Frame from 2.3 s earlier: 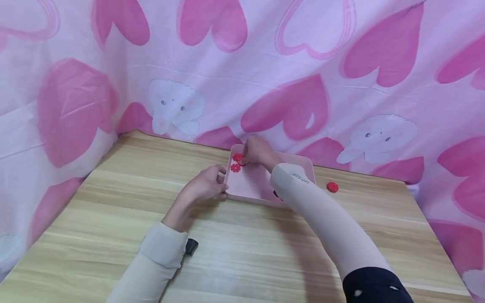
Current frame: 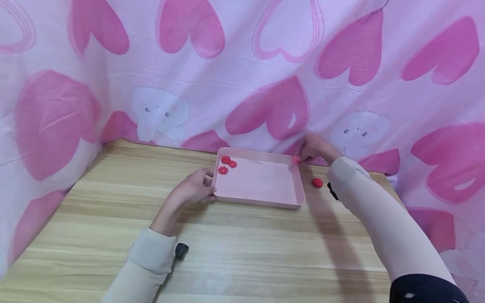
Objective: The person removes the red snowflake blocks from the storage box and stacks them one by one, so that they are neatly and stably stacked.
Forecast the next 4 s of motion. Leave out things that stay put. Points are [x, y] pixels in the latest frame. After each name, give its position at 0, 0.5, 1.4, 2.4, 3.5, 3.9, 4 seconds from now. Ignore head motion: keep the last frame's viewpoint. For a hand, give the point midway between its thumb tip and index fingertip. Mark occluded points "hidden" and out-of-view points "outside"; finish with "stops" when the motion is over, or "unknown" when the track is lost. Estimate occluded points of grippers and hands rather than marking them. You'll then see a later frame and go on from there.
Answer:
red snowflake block: [296, 160] [317, 174] [318, 181] stops
red snowflake block: [226, 160] [226, 160] [226, 160] [226, 160] [236, 165] stops
right hand: [300, 159] [322, 174] [325, 180] [228, 162] [236, 165] stops

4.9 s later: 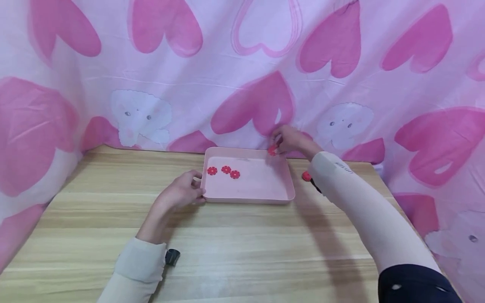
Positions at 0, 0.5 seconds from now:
red snowflake block: [272, 151] [307, 160]
right hand: [275, 150] [309, 160]

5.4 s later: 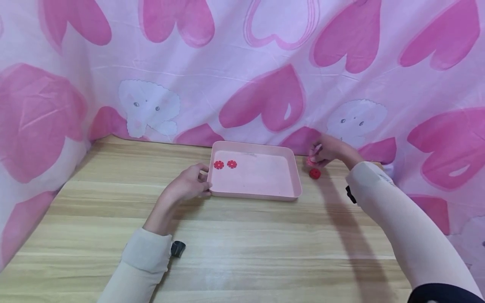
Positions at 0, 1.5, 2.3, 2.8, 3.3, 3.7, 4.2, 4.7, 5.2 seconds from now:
red snowflake block: [311, 162] [315, 173] stops
red snowflake block: [232, 164] [232, 164] [232, 164] [231, 164] [228, 165] [227, 165] [228, 164] [237, 159] [257, 154]
right hand: [313, 160] [316, 168] [263, 152] [230, 163] [228, 165] [228, 166] [229, 166] [238, 159] [258, 154]

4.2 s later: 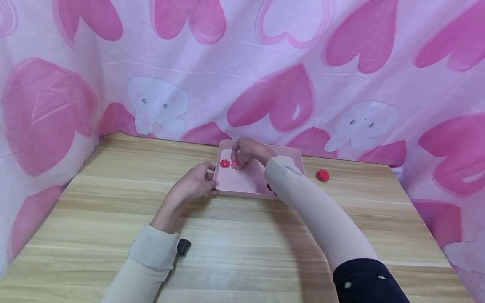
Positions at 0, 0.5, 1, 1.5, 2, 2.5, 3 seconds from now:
red snowflake block: [235, 163] [244, 158] [265, 154] [300, 149] [325, 166] [325, 174] [325, 173]
right hand: [236, 165] [245, 158] [266, 154] [302, 148] [328, 166] [330, 172] [329, 170]

